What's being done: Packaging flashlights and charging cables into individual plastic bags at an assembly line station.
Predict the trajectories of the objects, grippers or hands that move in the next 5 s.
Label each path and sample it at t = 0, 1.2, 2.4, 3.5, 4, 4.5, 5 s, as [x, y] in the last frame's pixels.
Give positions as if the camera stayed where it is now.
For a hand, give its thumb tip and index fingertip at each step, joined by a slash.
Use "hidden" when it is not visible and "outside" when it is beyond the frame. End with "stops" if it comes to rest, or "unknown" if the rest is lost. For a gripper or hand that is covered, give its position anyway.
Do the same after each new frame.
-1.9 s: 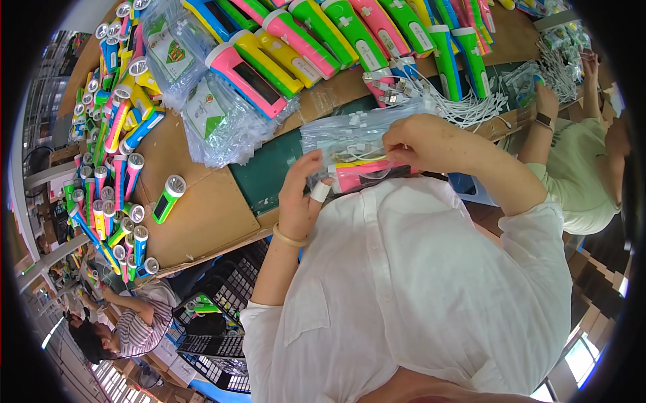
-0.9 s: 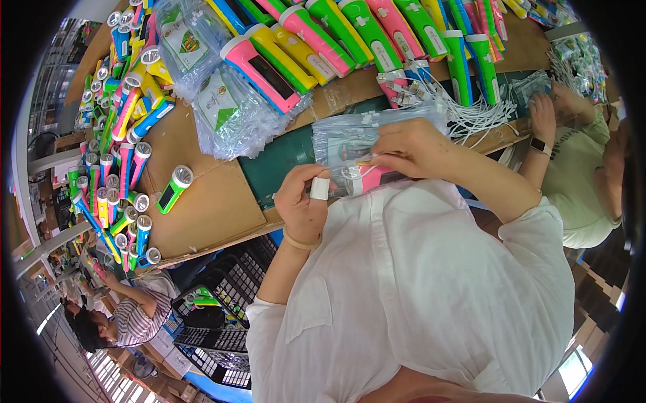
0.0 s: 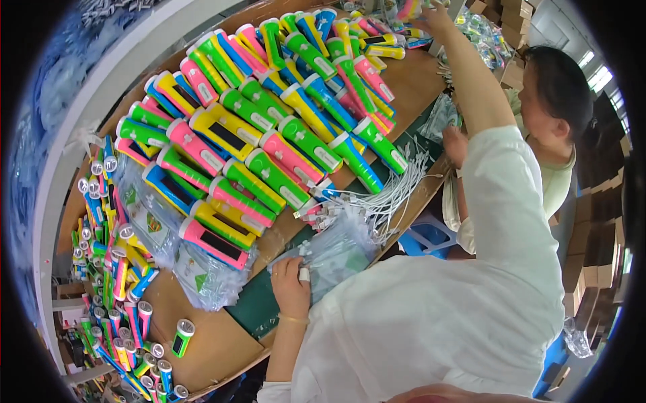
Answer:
blue and green flashlight: [382, 145] [382, 145] [382, 145] [319, 247] [328, 289] [334, 277] [334, 275]
clear plastic bag: hidden [327, 274] [316, 288] [324, 292] [333, 290] [333, 272] [332, 273]
white charging cable: hidden hidden hidden hidden hidden [380, 204] [342, 203]
left hand: [304, 269]/[300, 260] [306, 271]/[306, 263] [295, 291]/[290, 284] [320, 303]/[324, 296] [315, 297]/[311, 292] [305, 292]/[299, 288] [305, 294]/[300, 290]
right hand: [419, 6]/[427, 2] [320, 257]/[316, 254] [318, 277]/[303, 280] [330, 268]/[314, 235] [343, 280]/[330, 274] [383, 196]/[385, 193] [372, 184]/[378, 197]

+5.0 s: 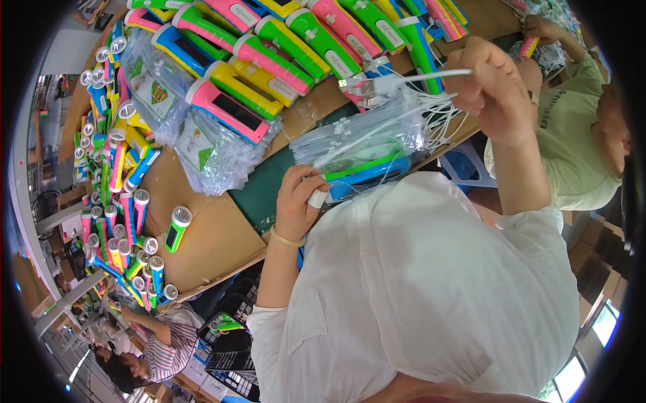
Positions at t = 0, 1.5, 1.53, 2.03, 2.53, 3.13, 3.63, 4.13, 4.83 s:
blue and green flashlight: [365, 173] [344, 193] [344, 194] [359, 184] [360, 186] hidden hidden hidden hidden
clear plastic bag: [365, 169] [355, 194] [355, 194] [350, 175] [358, 167] hidden hidden hidden hidden
white charging cable: [424, 77] hidden hidden [343, 174] [358, 162] hidden hidden hidden hidden
clear plastic bag: hidden hidden hidden hidden hidden [363, 152] [355, 174] [342, 184] [366, 164]
left hand: [326, 187]/[322, 181] [313, 194]/[311, 186] [314, 194]/[311, 187] [306, 190]/[303, 185] [328, 159]/[325, 154] [325, 161]/[324, 153] [331, 164]/[330, 156] [314, 177]/[313, 167] [327, 185]/[324, 181]
right hand: [473, 68]/[471, 88] [320, 194]/[320, 180] [322, 195]/[322, 181] [386, 169]/[386, 158] [396, 175]/[395, 166] unknown

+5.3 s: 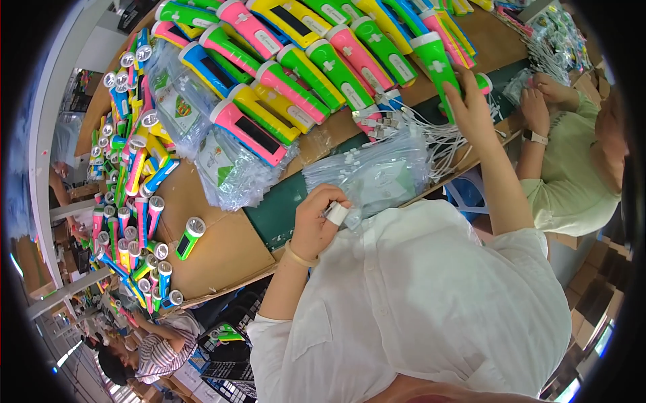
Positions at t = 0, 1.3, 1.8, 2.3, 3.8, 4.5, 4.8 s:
blue and green flashlight: [440, 73] [370, 160] [370, 192] [379, 198] [367, 205] [365, 203] [378, 192]
clear plastic bag: [382, 191] [375, 204] [378, 198] [379, 194] [367, 197] [365, 190] [377, 174]
white charging cable: hidden [447, 90] [447, 90] [445, 90] hidden [357, 211] [358, 196]
left hand: [347, 206]/[346, 200] [353, 216]/[353, 209] [355, 218]/[351, 209] [348, 206]/[341, 198] [338, 201]/[335, 194] [343, 194]/[341, 187] [328, 187]/[325, 186]
right hand: [444, 86]/[448, 69] [376, 188]/[370, 154] [398, 192]/[389, 179] [433, 96]/[439, 84] [374, 191]/[377, 185] [363, 184]/[368, 179] [406, 167]/[410, 165]

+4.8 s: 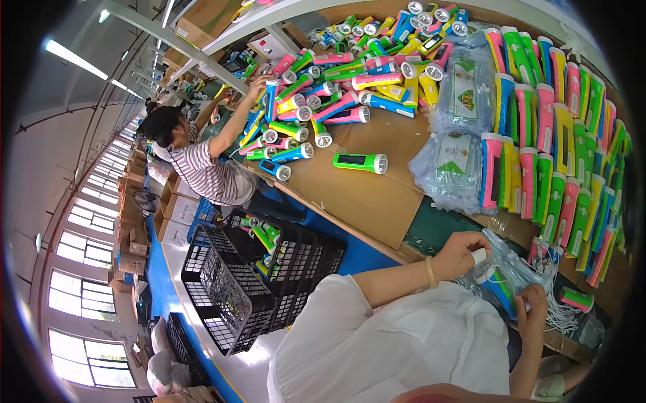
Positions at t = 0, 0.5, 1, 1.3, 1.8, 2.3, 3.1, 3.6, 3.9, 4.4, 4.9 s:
blue and green flashlight: [499, 290] [531, 265] [517, 268] [517, 269] [515, 268] [515, 276] [580, 262] [598, 265] hidden hidden hidden
clear plastic bag: [502, 280] [533, 258] [521, 261] [521, 262] [519, 261] [520, 269] [585, 255] [602, 261] hidden hidden hidden
white charging cable: [495, 278] [533, 250] hidden hidden hidden hidden [600, 259] [615, 265] hidden hidden hidden
left hand: [485, 253]/[484, 251] [503, 269]/[513, 249] [502, 286]/[507, 276] [501, 287]/[506, 276] [500, 287]/[506, 277] [500, 289]/[506, 280] [486, 272]/[494, 264] [487, 270]/[492, 263] stops
right hand: [520, 296]/[523, 297] [541, 288]/[540, 291] [518, 284]/[522, 283] [517, 284]/[521, 284] [514, 286]/[519, 285] [511, 294]/[518, 290] [571, 291]/[573, 286] [591, 289]/[591, 285] unknown

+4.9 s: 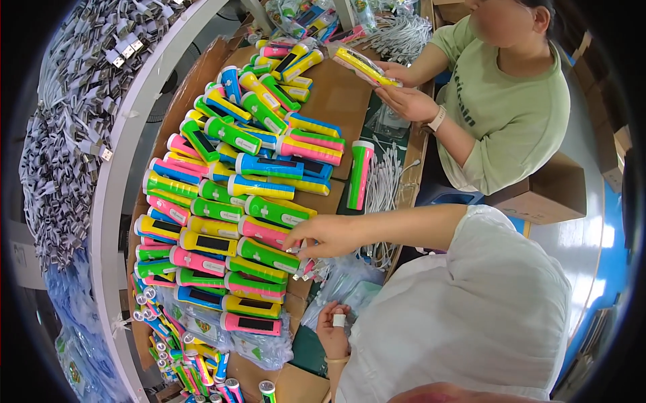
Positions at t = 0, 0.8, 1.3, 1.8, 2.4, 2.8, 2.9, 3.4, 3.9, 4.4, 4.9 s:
left hand: [339, 309]/[336, 303] [335, 309]/[325, 302] [334, 307]/[327, 304] [332, 310]/[327, 309] [333, 308]/[328, 306] [329, 311]/[326, 309] [330, 310]/[326, 308] [330, 313]/[326, 307] [338, 316]/[333, 309] [343, 316]/[337, 308] [346, 319]/[341, 316]
right hand: [302, 259]/[287, 249] [340, 288]/[332, 285] [339, 286]/[336, 284] [337, 287]/[333, 284] [337, 286]/[333, 282] [338, 290]/[330, 286] [334, 300]/[327, 295] [345, 290]/[337, 290] [353, 299]/[345, 299] [355, 300]/[345, 300] [352, 305]/[347, 304]

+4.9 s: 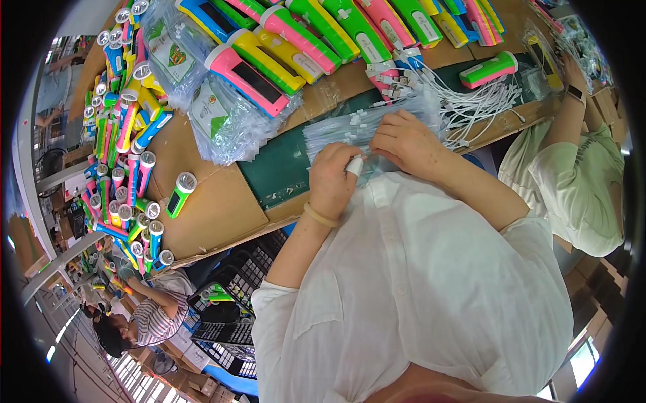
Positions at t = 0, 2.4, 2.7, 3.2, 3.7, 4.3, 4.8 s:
pink and green flashlight: [489, 70] [400, 158] [363, 152] [368, 144] [379, 148] [389, 135] [471, 95]
clear plastic bag: [371, 164] [367, 174] [363, 169] [374, 149] [378, 146] [381, 124] [452, 121]
left hand: [356, 162]/[356, 155] [347, 192]/[349, 183] [337, 184]/[336, 176] [350, 163]/[347, 156] [331, 141]/[326, 136] [346, 73]/[347, 68] [435, 72]/[445, 72]
right hand: [379, 154]/[378, 147] [425, 167]/[402, 131] [369, 173]/[360, 142] [379, 160]/[368, 147] [422, 134]/[418, 124] [413, 136]/[396, 126] [481, 104]/[448, 75]

